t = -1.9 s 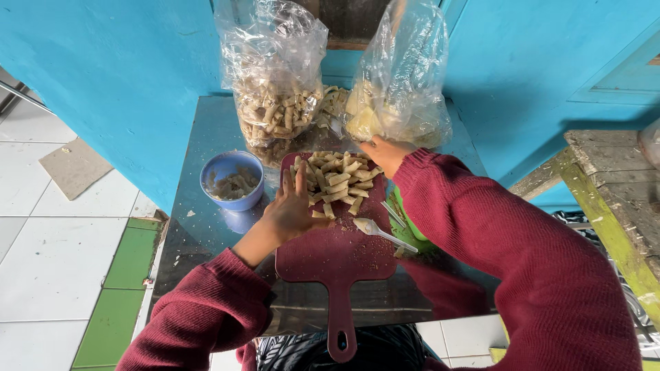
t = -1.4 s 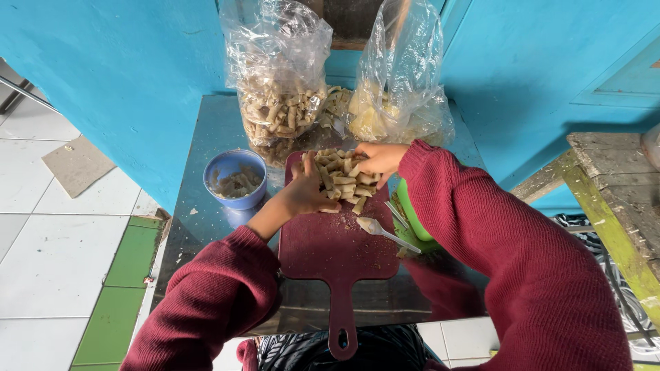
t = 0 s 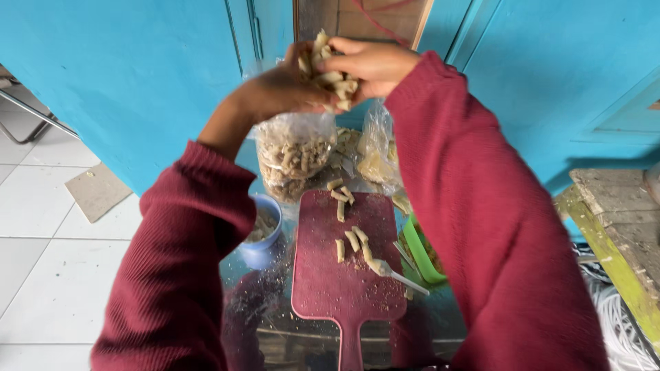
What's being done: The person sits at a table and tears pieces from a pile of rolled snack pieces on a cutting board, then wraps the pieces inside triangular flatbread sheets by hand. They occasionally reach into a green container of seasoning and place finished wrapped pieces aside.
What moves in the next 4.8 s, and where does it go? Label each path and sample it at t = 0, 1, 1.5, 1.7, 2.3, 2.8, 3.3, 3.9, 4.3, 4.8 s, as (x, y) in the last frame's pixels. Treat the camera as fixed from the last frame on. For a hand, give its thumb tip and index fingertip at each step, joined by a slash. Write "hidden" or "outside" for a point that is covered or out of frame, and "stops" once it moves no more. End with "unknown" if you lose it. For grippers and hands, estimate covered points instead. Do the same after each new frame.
small bunch of rolled snacks: (340, 197) (340, 197) (339, 188) (335, 184) (350, 192) (360, 174) (326, 46) hidden hidden hidden
small bunch of rolled snacks: (353, 244) (353, 244) (353, 244) (356, 230) (356, 233) hidden hidden hidden hidden hidden
clear bag of rolled snacks: (295, 142) (299, 134) (295, 131) (295, 131) (295, 131) (295, 131) (295, 131) (295, 131) (290, 126) (285, 126)
left hand: (334, 104)/(320, 46) (297, 69)/(284, 80) (349, 244)/(338, 223) (360, 252)/(343, 213) (363, 233)/(352, 212) (357, 232)/(351, 215) (293, 87)/(291, 68) (265, 111)/(277, 93) (246, 81)/(254, 75) (226, 121)/(260, 61)
right hand: (314, 61)/(307, 56) (307, 78)/(305, 73) (328, 186)/(333, 168) (328, 193)/(328, 172) (351, 195)/(343, 181) (359, 179)/(350, 165) (319, 53)/(324, 24) (311, 83)/(322, 82) (318, 66)/(321, 65) (354, 50)/(357, 38)

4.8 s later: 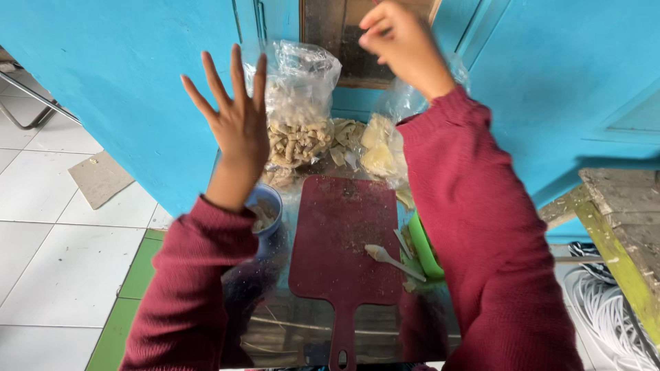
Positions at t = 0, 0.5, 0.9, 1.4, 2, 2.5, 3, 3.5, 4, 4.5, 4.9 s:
clear bag of flatbread sheets: (394, 129) (411, 122) (409, 126) (417, 119) (414, 130) (424, 142) stops
stack of flatbread sheets: hidden hidden hidden (383, 135) (400, 103) (408, 191) (353, 232) (356, 235) (356, 236) (355, 238) (351, 250)
left hand: (228, 109)/(263, 48) (361, 238)/(374, 213) (348, 235)/(361, 206) (345, 231)/(356, 202) (339, 222)/(348, 192) (342, 215)/(339, 183) (343, 233)/(342, 224) (351, 238)/(347, 228) (352, 236)/(348, 222) (347, 239)/(346, 221) (339, 227)/(348, 228)
right hand: (361, 38)/(365, 25) (390, 106)/(386, 104) (378, 150)/(370, 138) (382, 139)/(381, 120) (401, 104)/(410, 84) (418, 192)/(426, 174) (362, 227)/(359, 205) (361, 219)/(356, 211) (363, 223)/(360, 217) (358, 227)/(358, 222) (358, 236)/(359, 232)

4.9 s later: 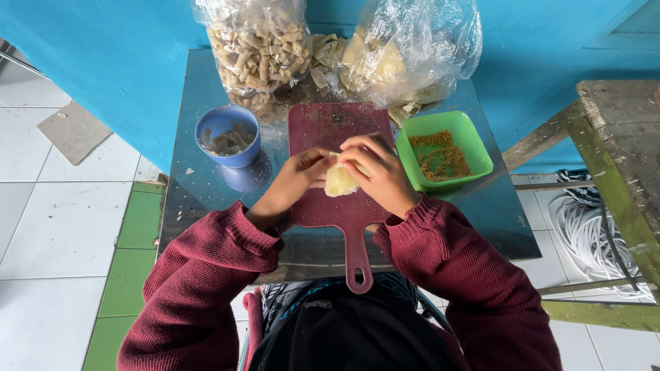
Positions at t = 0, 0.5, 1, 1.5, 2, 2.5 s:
stack of flatbread sheets: (339, 179) (317, 153) (326, 148) (320, 148) (318, 146) (314, 147)
left hand: (327, 159)/(336, 160) (308, 143)/(307, 138) (313, 142)/(308, 133) (310, 142)/(300, 132) (308, 142)/(297, 127) (339, 188)/(334, 182)
right hand: (346, 164)/(346, 159) (353, 188)/(352, 182) (346, 187)/(347, 183) (343, 186)/(345, 182) (348, 187)/(349, 182) (348, 182)/(350, 173)

